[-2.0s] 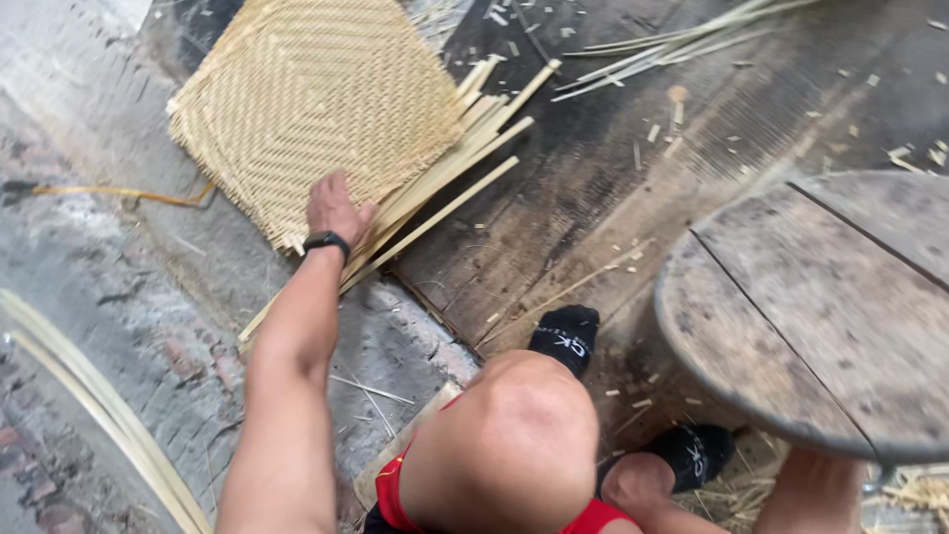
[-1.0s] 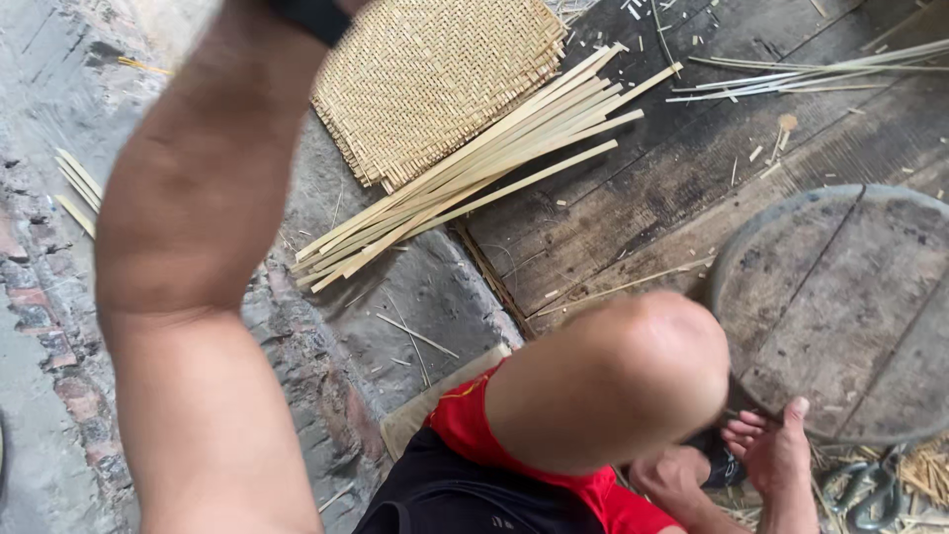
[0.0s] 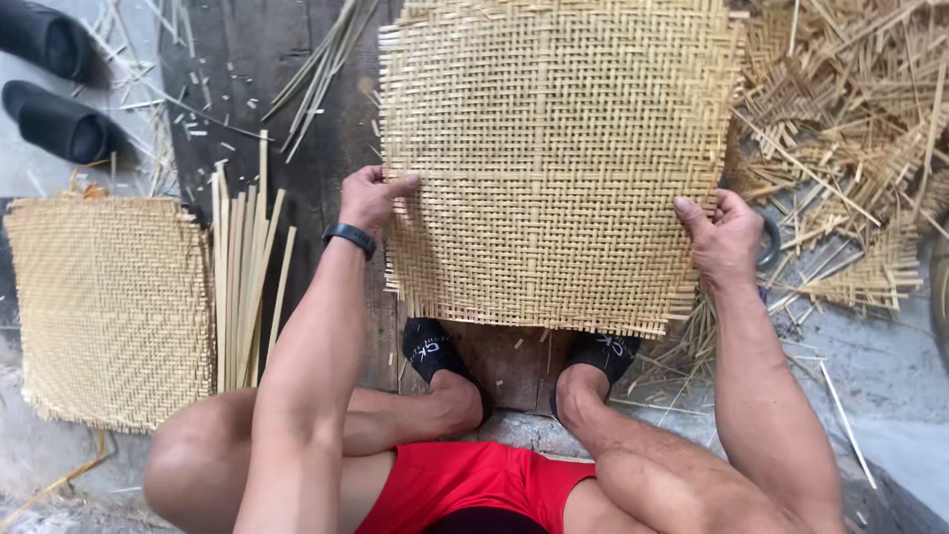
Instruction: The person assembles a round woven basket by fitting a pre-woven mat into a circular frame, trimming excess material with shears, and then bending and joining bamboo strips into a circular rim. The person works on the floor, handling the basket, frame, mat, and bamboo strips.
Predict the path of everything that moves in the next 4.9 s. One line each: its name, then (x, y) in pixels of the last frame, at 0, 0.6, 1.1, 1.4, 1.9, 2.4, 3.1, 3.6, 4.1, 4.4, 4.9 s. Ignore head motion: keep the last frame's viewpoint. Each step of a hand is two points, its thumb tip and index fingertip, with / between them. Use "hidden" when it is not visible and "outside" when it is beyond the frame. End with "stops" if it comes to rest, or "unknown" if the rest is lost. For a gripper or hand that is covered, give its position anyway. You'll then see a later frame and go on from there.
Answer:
woven bamboo mat: (552, 163) (604, 157) (539, 162) (521, 164) (545, 188) stops
bamboo hoop: hidden hidden hidden hidden outside outside (673, 152) (585, 165) (511, 246) (342, 386) outside
left hand: (422, 172)/(406, 164) (483, 258)/(484, 262) (407, 178)/(389, 176) (393, 186)/(376, 168) (373, 188)/(306, 158) (390, 159)/(367, 133) (322, 147)/(379, 138) (274, 196)/(325, 189) (254, 318)/(305, 274) (192, 468)/(222, 379) (177, 499)/(292, 482)
right hand: (680, 198)/(691, 186) (534, 233)/(540, 183) (538, 236)/(544, 183) (533, 246)/(547, 189) (927, 283)/outside outside outside outside/(888, 146) (660, 315)/(831, 154) outside (302, 483)/(422, 402)

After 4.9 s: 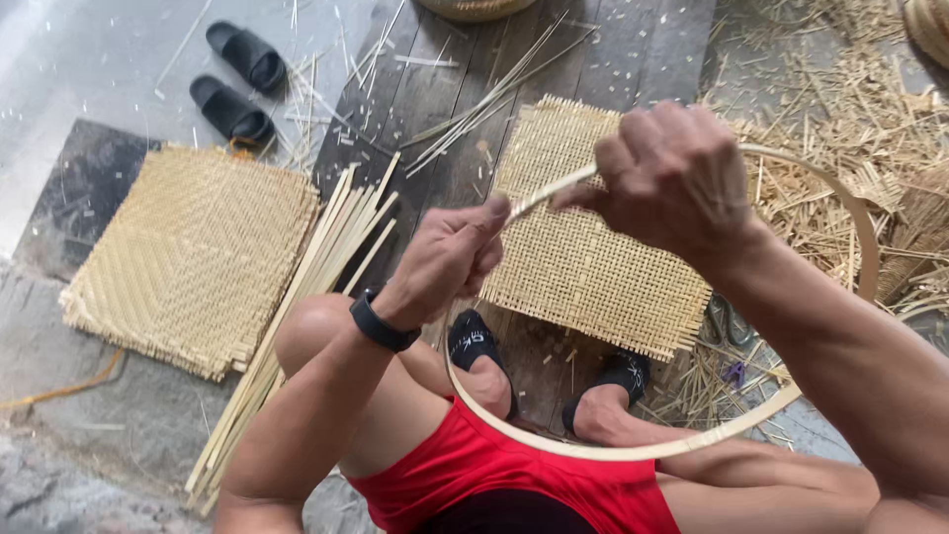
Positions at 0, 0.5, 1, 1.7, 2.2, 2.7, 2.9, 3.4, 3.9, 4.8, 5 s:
bamboo hoop: (660, 301) (623, 352) (634, 307) (666, 180) (637, 156) (636, 179) (617, 195) (598, 228) (598, 230) (586, 238) (585, 231)
left hand: (491, 196)/(520, 235) (471, 213)/(489, 280) (467, 210)/(480, 260) (560, 282)/(544, 283) (426, 140)/(461, 149) (453, 146)/(474, 152) (470, 169)/(474, 159) (496, 205)/(494, 193) (495, 209)/(489, 202) stops
right hand: (557, 206)/(632, 175) (487, 269)/(542, 258) (530, 211)/(611, 201) (899, 118)/(845, 123) (852, 179)/(831, 143) (818, 208)/(812, 192) (753, 235)/(764, 213) (694, 258)/(706, 233) (694, 262)/(701, 256) (687, 244)/(691, 252) (685, 245)/(694, 243)

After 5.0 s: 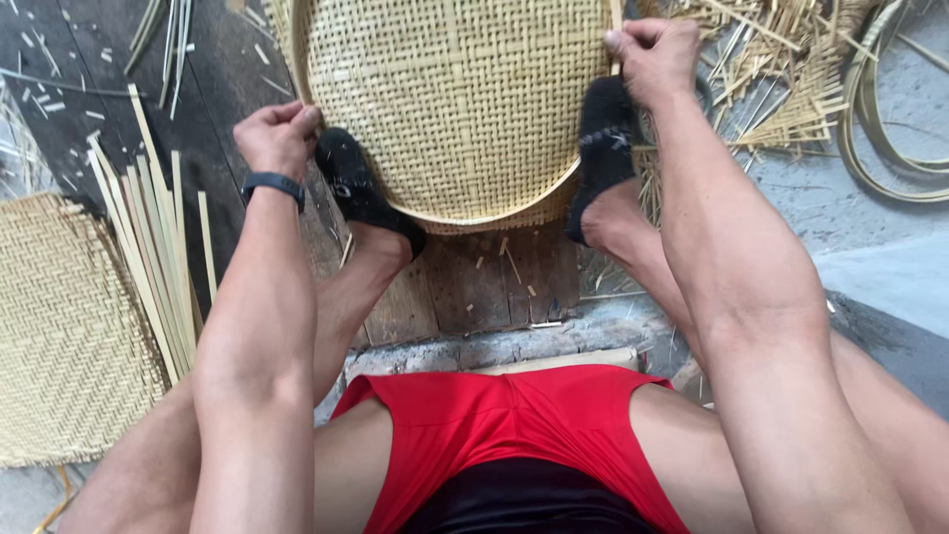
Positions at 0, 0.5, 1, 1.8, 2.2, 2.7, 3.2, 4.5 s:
woven bamboo mat: (457, 82) (460, 72) (457, 49) outside (451, 26) (449, 23) (440, 11) (417, 17)
bamboo hoop: (455, 67) (461, 67) (462, 49) (453, 43) (454, 61) (452, 62) (447, 53) (455, 46)
left hand: (317, 102)/(310, 101) (468, 229)/(449, 113) (467, 224)/(451, 112) outside outside outside outside outside/(315, 49)
right hand: (598, 22)/(610, 10) (500, 232)/(471, 117) (483, 202)/(475, 105) outside outside outside outside outside

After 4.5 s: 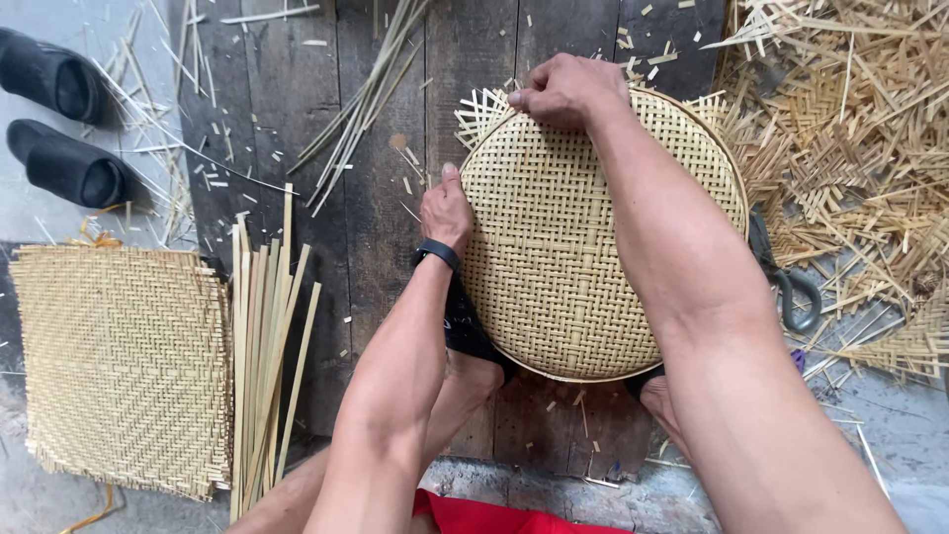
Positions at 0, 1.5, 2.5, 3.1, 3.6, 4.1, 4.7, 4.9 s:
round wooden mold: hidden hidden (594, 292) (605, 279) (595, 285) (616, 305) (568, 271) (567, 271)
woven bamboo mat: (586, 234) (569, 272) (594, 296) (605, 282) (595, 288) (618, 309) (571, 275) (569, 275)
bamboo hoop: (598, 233) (568, 273) (594, 294) (605, 281) (595, 286) (616, 306) (568, 273) (566, 273)
large metal shears: (781, 282) (781, 282) (781, 282) (781, 282) (781, 282) (754, 285) (763, 305) (776, 340)
left hand: (447, 149)/(465, 199) (400, 210)/(422, 208) (457, 180)/(400, 129) (623, 189)/(600, 134) (426, 144)/(416, 162) (758, 123)/(761, 68) (486, 198)/(450, 192) (481, 206)/(443, 199)
right hand: (498, 98)/(529, 106) (744, 210)/(697, 244) (674, 282)/(704, 256) (680, 279)/(696, 253) (677, 276)/(707, 248) (743, 301)/(775, 296) (745, 346)/(762, 328) (744, 356)/(777, 358)

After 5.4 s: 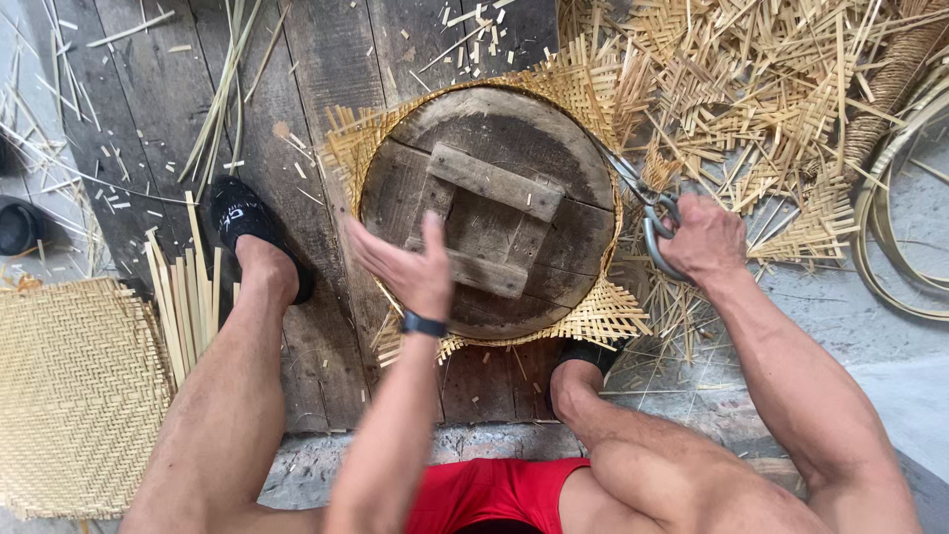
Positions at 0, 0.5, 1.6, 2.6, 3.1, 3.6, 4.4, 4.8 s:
large metal shears: (649, 205) (645, 221) (621, 192) (623, 186) (598, 131) (616, 155) (623, 165) (615, 160)
left hand: (433, 214)/(348, 220) (463, 232)/(382, 204) (450, 230)/(386, 177) (448, 222)/(408, 152) (448, 225)/(411, 149) (459, 215)/(457, 139) (470, 212)/(409, 158) (444, 249)/(392, 210)
right hand: (659, 223)/(679, 229) (651, 228)/(668, 237) (625, 213)/(661, 186) (624, 207)/(657, 192) (604, 148)/(634, 136) (623, 171)/(648, 155) (643, 170)/(679, 186) (627, 162)/(655, 180)

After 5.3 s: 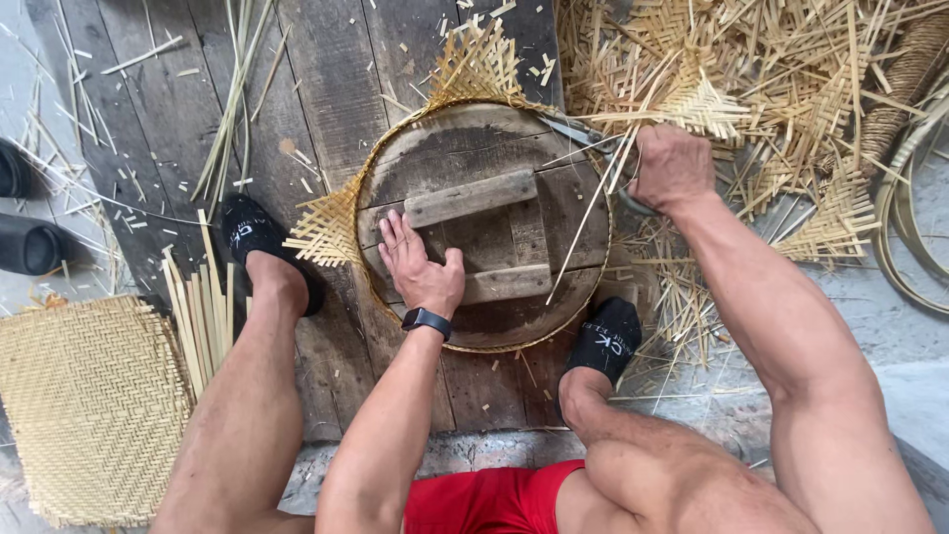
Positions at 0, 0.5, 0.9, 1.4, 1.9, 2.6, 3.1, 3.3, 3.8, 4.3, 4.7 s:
large metal shears: (608, 145) (630, 168) (623, 165) (610, 155) (596, 156) (606, 167) (609, 168) (614, 186) (584, 149) (619, 179) (590, 154)
left hand: (446, 252)/(399, 213) (452, 249)/(416, 187) (460, 242)/(432, 175) (450, 246)/(440, 172) (463, 269)/(381, 252) (443, 266)/(372, 222) (442, 266)/(375, 224) (441, 266)/(375, 225) (440, 266)/(374, 227) (439, 254)/(385, 200) (439, 255)/(386, 200)
right hand: (649, 154)/(653, 155) (636, 166)/(656, 173) (631, 167)/(664, 173) (615, 161)/(652, 160) (636, 173)/(641, 183) (621, 188)/(646, 175) (647, 181)/(654, 185) (625, 202)/(630, 205) (607, 165)/(630, 157) (624, 199)/(656, 182) (618, 159)/(636, 163)

